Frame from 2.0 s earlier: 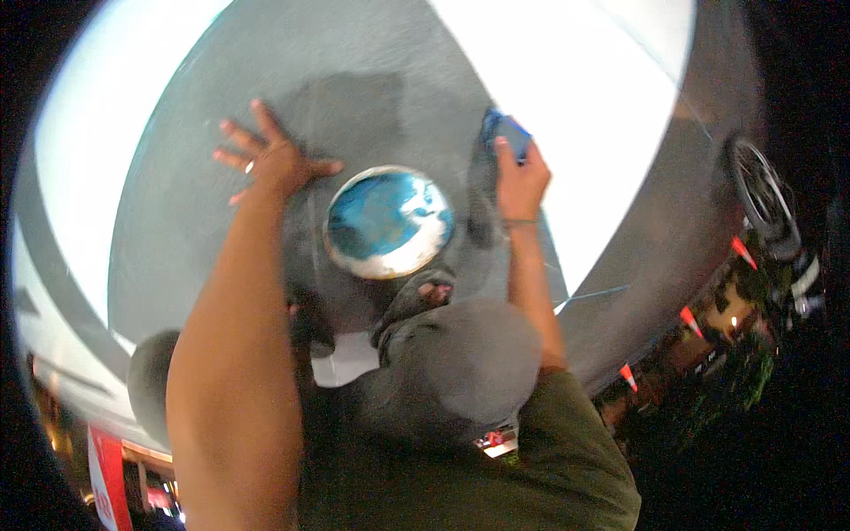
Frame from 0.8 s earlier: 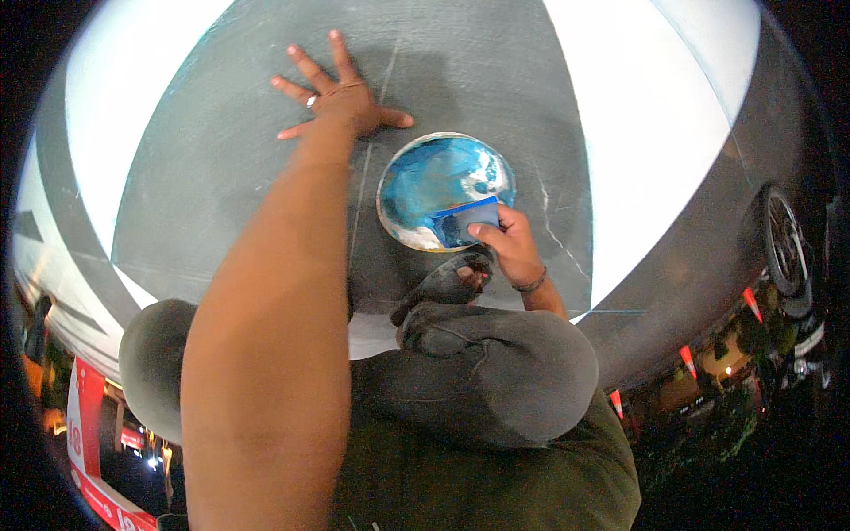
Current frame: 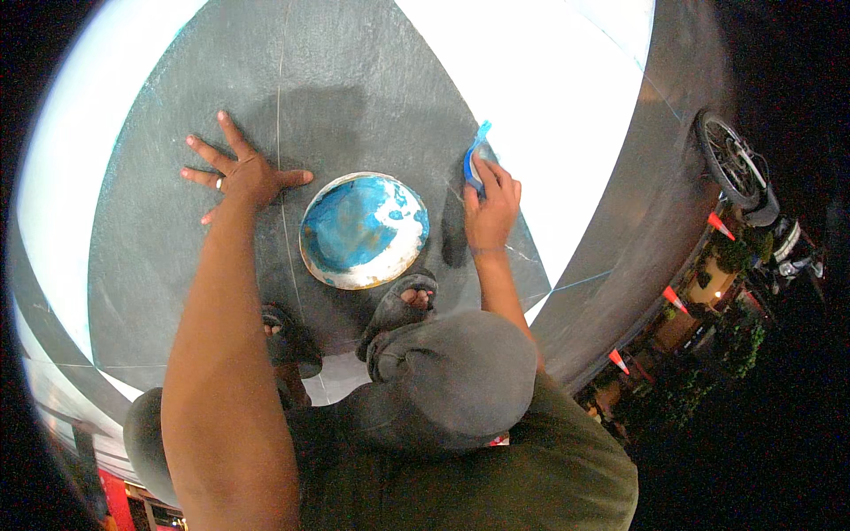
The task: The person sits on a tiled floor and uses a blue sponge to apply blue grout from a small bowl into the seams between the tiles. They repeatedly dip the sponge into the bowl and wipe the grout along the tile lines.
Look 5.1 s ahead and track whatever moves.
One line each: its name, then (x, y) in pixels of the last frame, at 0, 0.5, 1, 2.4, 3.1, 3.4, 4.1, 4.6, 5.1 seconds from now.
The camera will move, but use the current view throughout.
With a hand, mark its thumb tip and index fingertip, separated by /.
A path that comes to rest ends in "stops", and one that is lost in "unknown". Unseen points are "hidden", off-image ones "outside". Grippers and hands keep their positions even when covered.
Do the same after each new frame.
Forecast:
blue rectangular sponge: (477, 163) (500, 124) (471, 120) (493, 118) (443, 110) (471, 69) (471, 86) (471, 16) (467, 63)
left hand: (310, 175)/(212, 120) (308, 176)/(227, 113) (311, 176)/(230, 111) unknown
right hand: (470, 184)/(479, 156) (492, 117)/(498, 124) (471, 145)/(475, 110) (485, 117)/(491, 122) (441, 120)/(445, 92) (459, 67)/(467, 73) (459, 93)/(465, 79) (460, 20)/(466, 6) (454, 61)/(467, 61)

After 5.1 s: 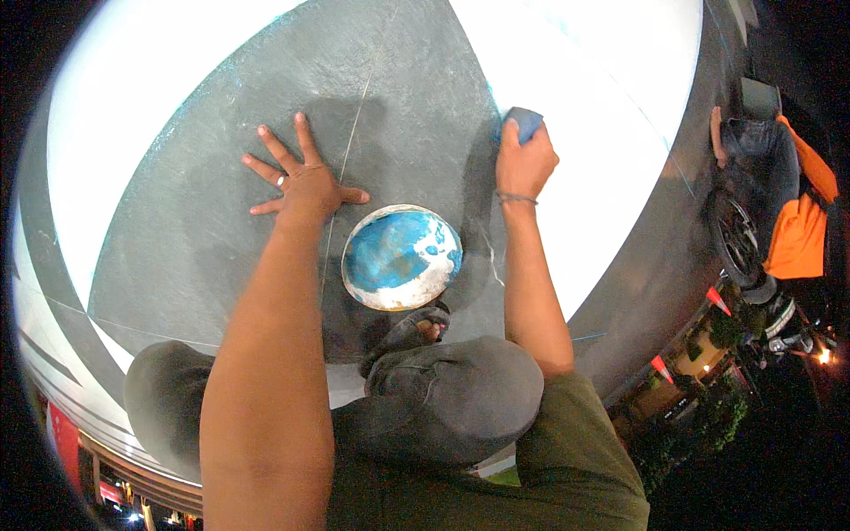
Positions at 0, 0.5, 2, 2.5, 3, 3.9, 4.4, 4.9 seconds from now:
blue rectangular sponge: (522, 125) (488, 60) (477, 18) (483, 51) (489, 86) (514, 80) (458, 240) (366, 249)
left hand: (365, 200)/(295, 115) (366, 201)/(298, 115) (362, 198)/(293, 114) (364, 193)/(293, 111) (366, 196)/(297, 110) (366, 192)/(298, 107) (371, 182)/(301, 98) (365, 210)/(317, 107)
right hand: (512, 121)/(522, 122) (488, 71)/(492, 52) (456, 26)/(472, 17) (486, 57)/(478, 42) (490, 103)/(481, 67) (517, 98)/(505, 63) (460, 257)/(454, 227) (377, 262)/(361, 247)

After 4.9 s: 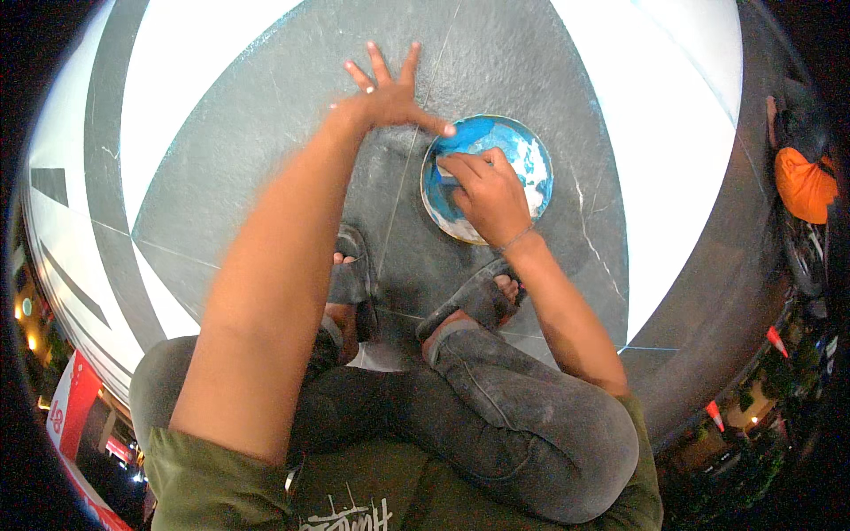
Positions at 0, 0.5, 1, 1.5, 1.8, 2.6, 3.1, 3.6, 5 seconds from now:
blue rectangular sponge: (449, 169) (458, 208) (578, 140) outside outside outside outside outside outside
left hand: (449, 137)/(404, 46) (453, 148)/(416, 59) (451, 64)/(381, 19) (465, 90)/(371, 32) (463, 94)/(376, 35) (470, 99)/(380, 42) stops
right hand: (459, 188)/(444, 163) (466, 217)/(458, 197) (586, 147)/(576, 119) (542, 8)/outside (516, 3)/outside outside outside outside outside

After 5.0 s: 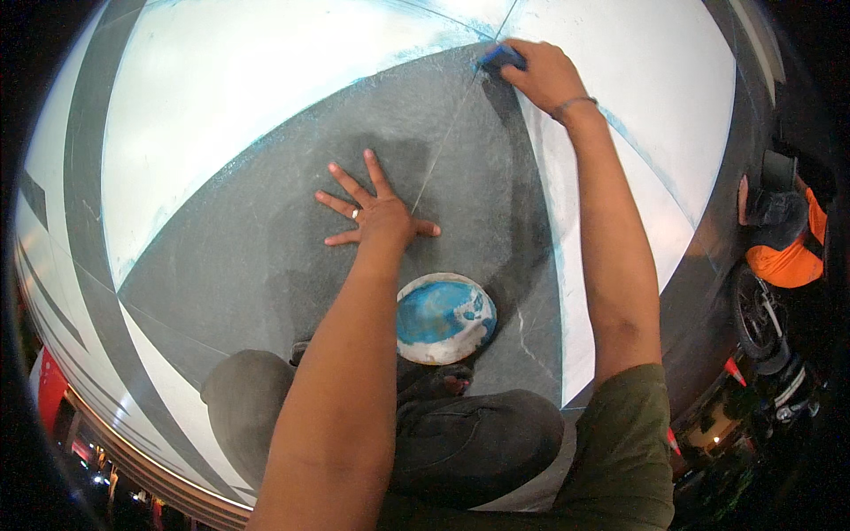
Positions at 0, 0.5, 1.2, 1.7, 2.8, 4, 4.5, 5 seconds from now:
blue rectangular sponge: (502, 57) (507, 56) (560, 107) (561, 138) (590, 190) (564, 142) (550, 188) (532, 365)
right hand: (508, 64)/(502, 46) (512, 63)/(502, 46) (556, 118)/(549, 95) (556, 153)/(546, 124) (577, 191)/(582, 183) (561, 162)/(555, 136) (564, 202)/(545, 181) (522, 372)/(535, 355)

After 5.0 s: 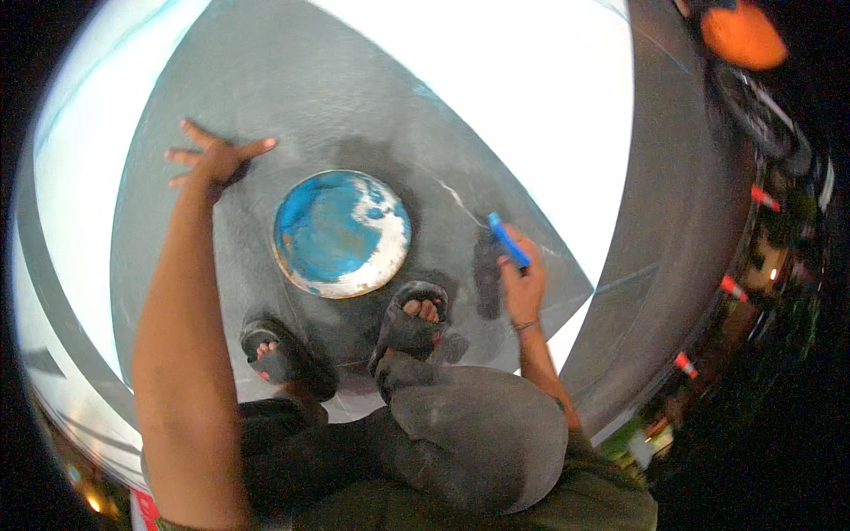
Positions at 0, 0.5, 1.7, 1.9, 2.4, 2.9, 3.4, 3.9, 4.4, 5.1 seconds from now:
blue rectangular sponge: (507, 243) (464, 278) (375, 167) (340, 175) (303, 240) (319, 232) (344, 206) (314, 214) (336, 191) (439, 88)
shallow round bowl of blue grout: (341, 234) (341, 234) (341, 234) (341, 234) (341, 234) (341, 234) (341, 234) (341, 234) (315, 233) (309, 220)
left hand: (267, 142)/(179, 127) (236, 160)/(222, 150) (249, 253)/(247, 254) (221, 289)/(220, 295) (236, 352)/(234, 354) (249, 307)/(248, 313) (301, 289)/(290, 282) (408, 258)/(398, 248) (404, 238)/(379, 209) (395, 181)/(384, 171)
right hand: (500, 258)/(504, 229) (458, 293)/(476, 256) (386, 176)/(358, 146) (354, 183)/(319, 164) (315, 237)/(298, 241) (329, 234)/(318, 225) (346, 215)/(342, 205) (322, 224)/(318, 206) (342, 201)/(333, 183) (442, 101)/(438, 84)

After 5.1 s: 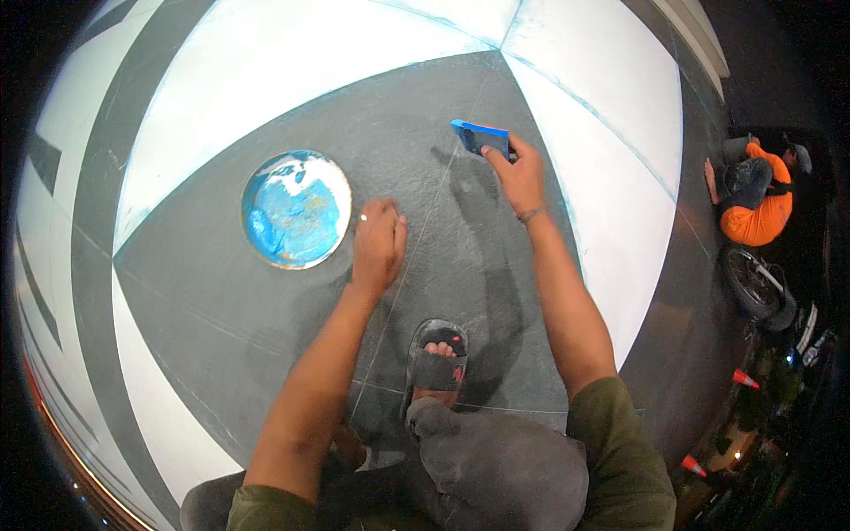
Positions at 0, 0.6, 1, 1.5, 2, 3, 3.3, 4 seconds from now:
blue rectangular sponge: (482, 138) (493, 88) (508, 68) (506, 67) (511, 56) (514, 58) (477, 125) (519, 100)
left hand: (401, 224)/(395, 207) (414, 192)/(400, 163) (414, 195)/(401, 165) (413, 198)/(400, 167) (414, 195)/(401, 165) (416, 191)/(406, 161) unknown
right hand: (481, 150)/(483, 136) (498, 103)/(493, 84) (509, 76)/(510, 67) (505, 76)/(502, 67) (507, 64)/(509, 61) (511, 65)/(511, 56) (481, 131)/(473, 118) (522, 113)/(508, 96)

